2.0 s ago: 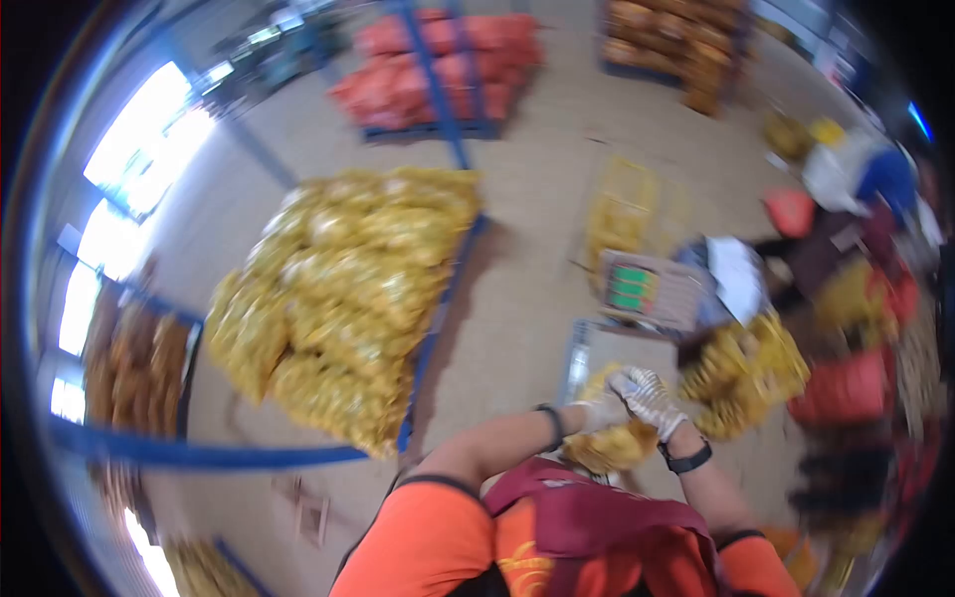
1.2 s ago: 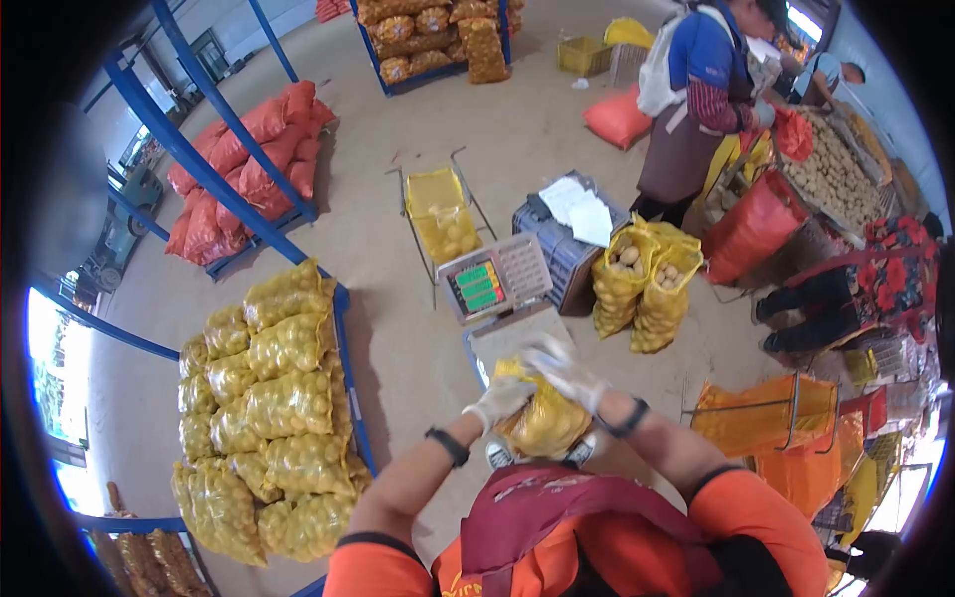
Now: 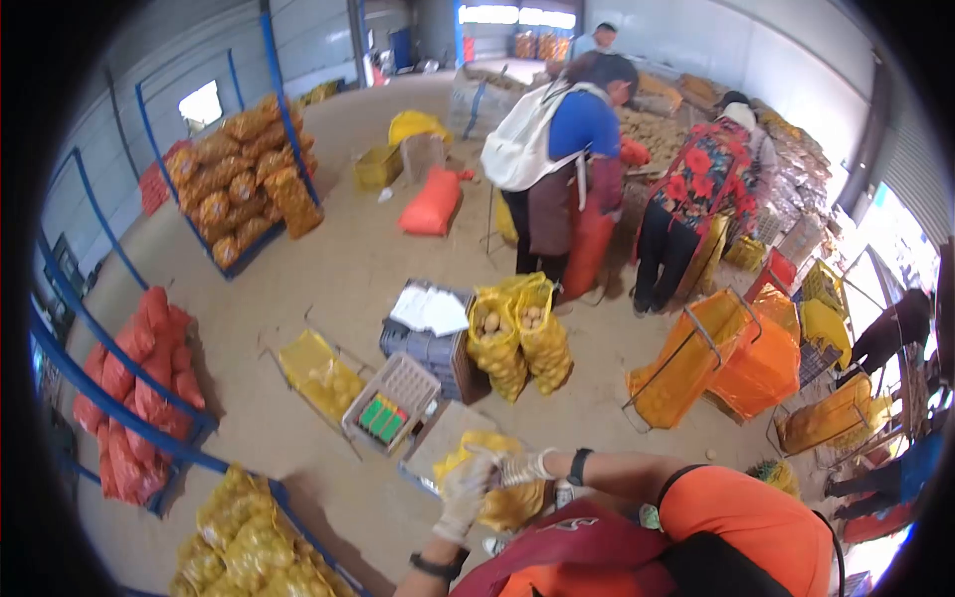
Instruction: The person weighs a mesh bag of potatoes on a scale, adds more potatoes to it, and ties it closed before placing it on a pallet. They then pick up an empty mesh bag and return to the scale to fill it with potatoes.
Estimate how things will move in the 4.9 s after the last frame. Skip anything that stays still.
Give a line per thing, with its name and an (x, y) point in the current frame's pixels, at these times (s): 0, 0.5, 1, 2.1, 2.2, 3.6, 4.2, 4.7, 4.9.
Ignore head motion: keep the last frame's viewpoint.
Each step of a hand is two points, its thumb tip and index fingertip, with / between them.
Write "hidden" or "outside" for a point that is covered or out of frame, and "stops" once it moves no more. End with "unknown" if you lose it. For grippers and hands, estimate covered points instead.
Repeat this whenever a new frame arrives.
yellow mesh bag of potatoes: (497, 481) (537, 494) (563, 504) outside outside outside outside stops
left hand: (481, 473)/(482, 463) (454, 518)/(456, 517) (508, 475)/(526, 480) outside outside outside (498, 502)/(501, 510) (515, 352)/(511, 361) (531, 353)/(529, 350)
right hand: (486, 480)/(475, 462) (566, 509)/(562, 508) (601, 510)/(603, 507) outside outside (578, 530)/(587, 527) (641, 423)/(642, 419) (584, 361)/(586, 355) (595, 372)/(591, 370)

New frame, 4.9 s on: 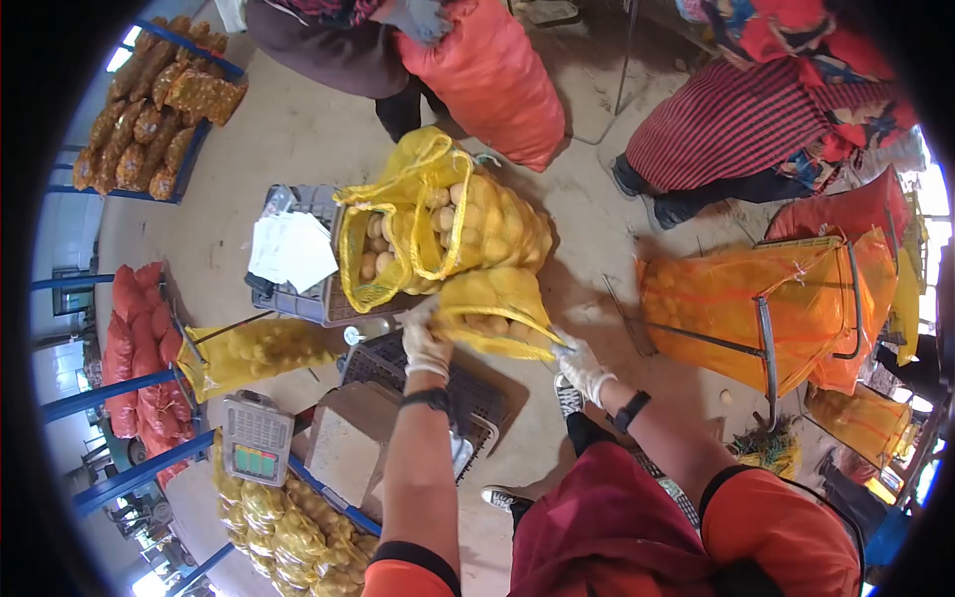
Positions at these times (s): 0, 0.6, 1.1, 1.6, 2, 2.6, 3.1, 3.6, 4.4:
yellow mesh bag of potatoes: (492, 310) (477, 546) outside outside outside outside (345, 583) (335, 585) (333, 572)
left hand: (434, 315)/(433, 306) (377, 576)/(383, 587) outside outside outside outside outside outside outside
right hand: (552, 350)/(549, 334) (562, 568)/(545, 566) outside outside outside outside outside/(326, 581) (345, 585)/(340, 577) (347, 573)/(349, 561)

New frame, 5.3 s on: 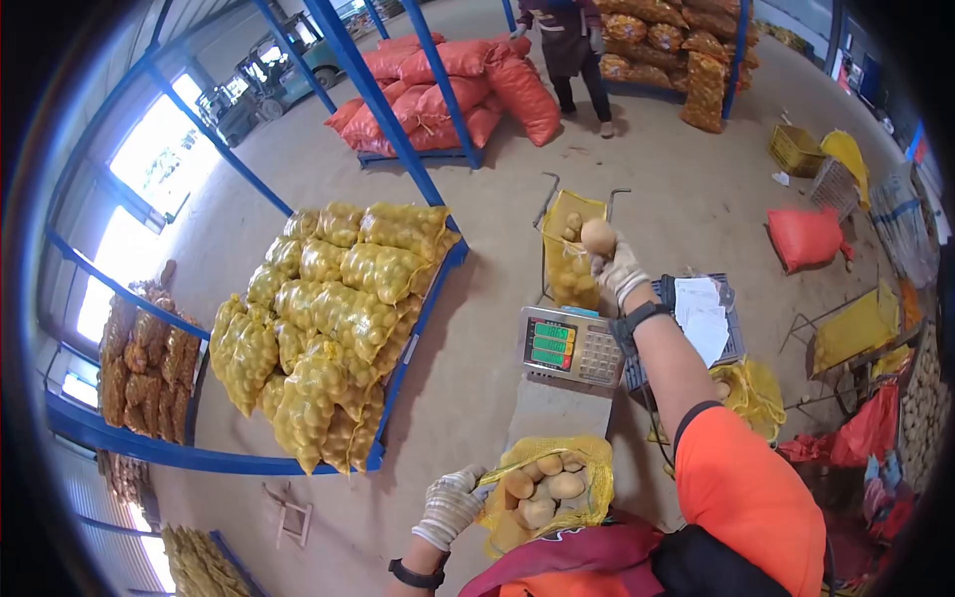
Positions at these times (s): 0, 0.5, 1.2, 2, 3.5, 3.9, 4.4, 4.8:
yellow mesh bag of potatoes: (546, 490) (547, 488) (556, 465) (570, 470) stops
left hand: (492, 481)/(485, 472) (490, 466)/(485, 460) (491, 458)/(495, 445) (454, 506)/(447, 487) outside outside outside outside
right hand: (611, 217)/(591, 225) (564, 397)/(549, 400) (525, 484)/(522, 466) (636, 421)/(602, 424) outside outside outside outside

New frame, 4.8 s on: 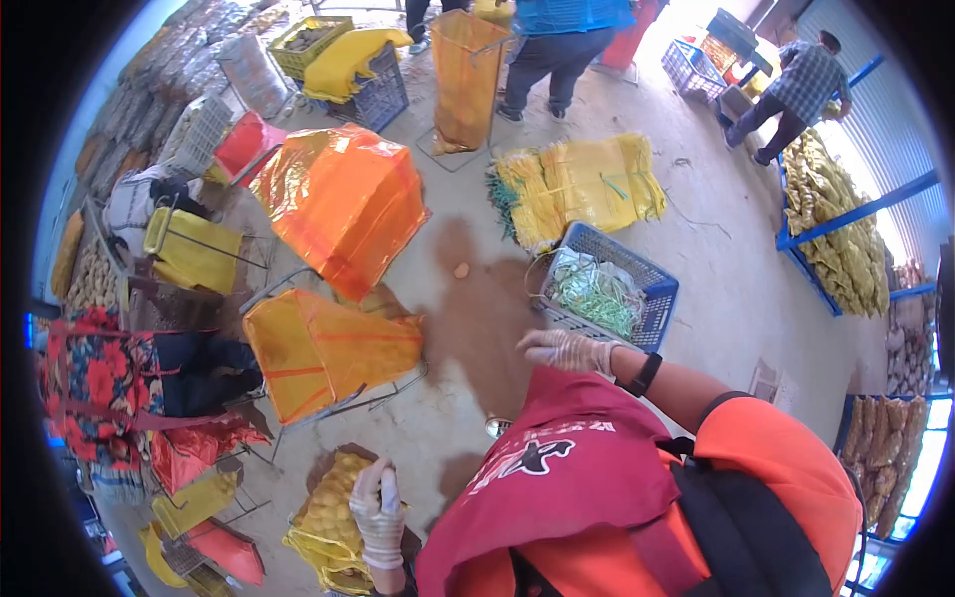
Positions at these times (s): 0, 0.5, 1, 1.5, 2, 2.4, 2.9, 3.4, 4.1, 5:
empty yellow mesh bag: (354, 61) (354, 61) (354, 61) (354, 61) (354, 61) (344, 63) (343, 64) (341, 63) (286, 33) (557, 436)
left hand: (385, 474)/(387, 466) (338, 329)/(341, 328) (273, 197)/(276, 201) (311, 155)/(299, 158) (312, 121)/(306, 130) (319, 119)/(314, 127) (328, 118)/(322, 122) (316, 117)/(317, 124) (331, 122)/(333, 130) (674, 459)/(643, 477)
right hand: (541, 357)/(529, 347) (566, 219)/(568, 218) (400, 86)/(399, 91) (375, 35)/(376, 38) (380, 40)/(381, 42) (365, 40)/(368, 41) (353, 60)/(354, 55) (346, 58)/(349, 60) (285, 34)/(285, 40) (418, 526)/(439, 523)

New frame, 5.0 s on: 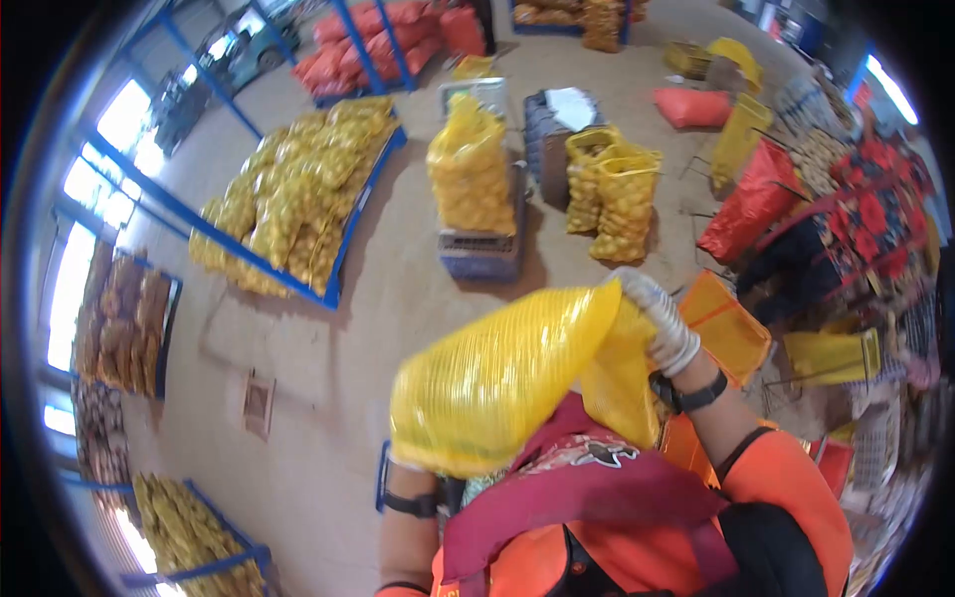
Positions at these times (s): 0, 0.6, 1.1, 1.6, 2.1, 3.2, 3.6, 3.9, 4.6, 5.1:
empty yellow mesh bag: (515, 373) (361, 227) (320, 170) (373, 90) (382, 54) (433, 96) (445, 98) stops
partly filled yellow mesh bag: (475, 69) (475, 69) (475, 69) (475, 69) (475, 69) (475, 69) (484, 80) (490, 92) (492, 93) (489, 101)
metal bag stand: hidden hidden (500, 113) (500, 113) (500, 113) (488, 92) (477, 77) (478, 73) (477, 79) (482, 84)
left hand: (425, 385)/(442, 360) (309, 201)/(312, 198) (294, 134)/(303, 138) (350, 69)/(354, 72) (385, 11)/(392, 14) (467, 66)/(469, 67) (461, 57)/(461, 57) (514, 53)/(502, 53) (490, 59)/(493, 59) (492, 65)/(498, 65)
right hand: (624, 281)/(607, 286) (341, 183)/(339, 173) (329, 127)/(328, 131) (389, 63)/(386, 64) (411, 53)/(415, 60) (465, 72)/(462, 87) (470, 85)/(466, 93) (470, 90)/(466, 97) (474, 89)/(471, 95) (465, 100)/(460, 105)

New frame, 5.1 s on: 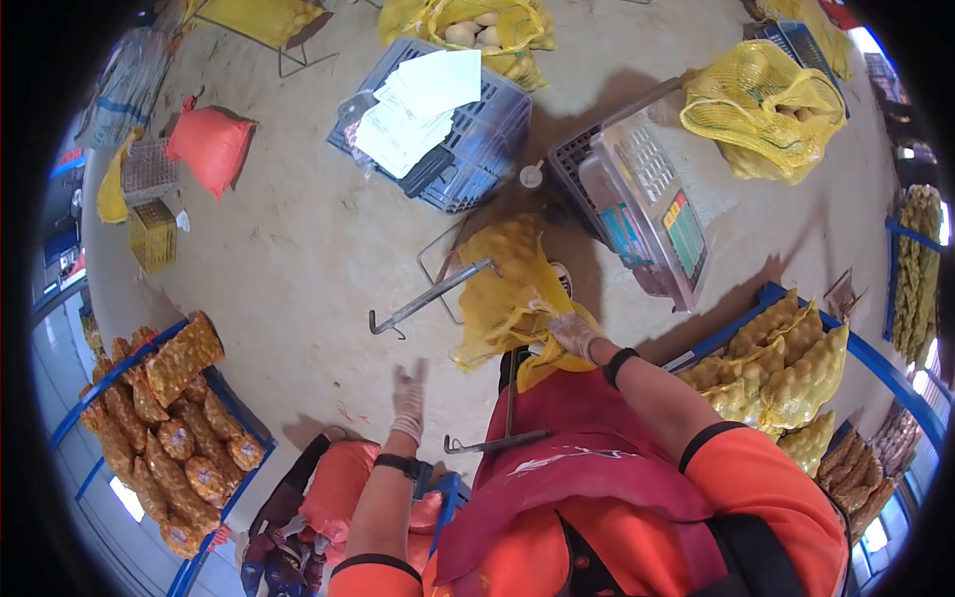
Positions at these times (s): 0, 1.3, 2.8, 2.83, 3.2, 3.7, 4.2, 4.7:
empty yellow mesh bag: (555, 355) (549, 383) (662, 344) (664, 345) (680, 385) (583, 432) (507, 430) (579, 356)
partly filled yellow mesh bag: (503, 287) (510, 304) (695, 274) (694, 274) (681, 280) stops
metal bag stand: (470, 343) (470, 343) (470, 343) (470, 343) (486, 313) (466, 343) (448, 360) (465, 335)
left hand: (418, 360)/(396, 359) (458, 361)/(464, 352) (734, 273)/(734, 256) (734, 274)/(735, 256) (651, 351)/(650, 330) (557, 438)/(553, 408) (472, 429)/(452, 419) (547, 379)/(543, 371)
right hand: (548, 323)/(555, 327) (554, 347)/(559, 350) (677, 322)/(676, 318) (677, 326)/(677, 321) (684, 368)/(676, 365) (606, 382)/(606, 370) (583, 360)/(594, 346) (646, 360)/(643, 344)

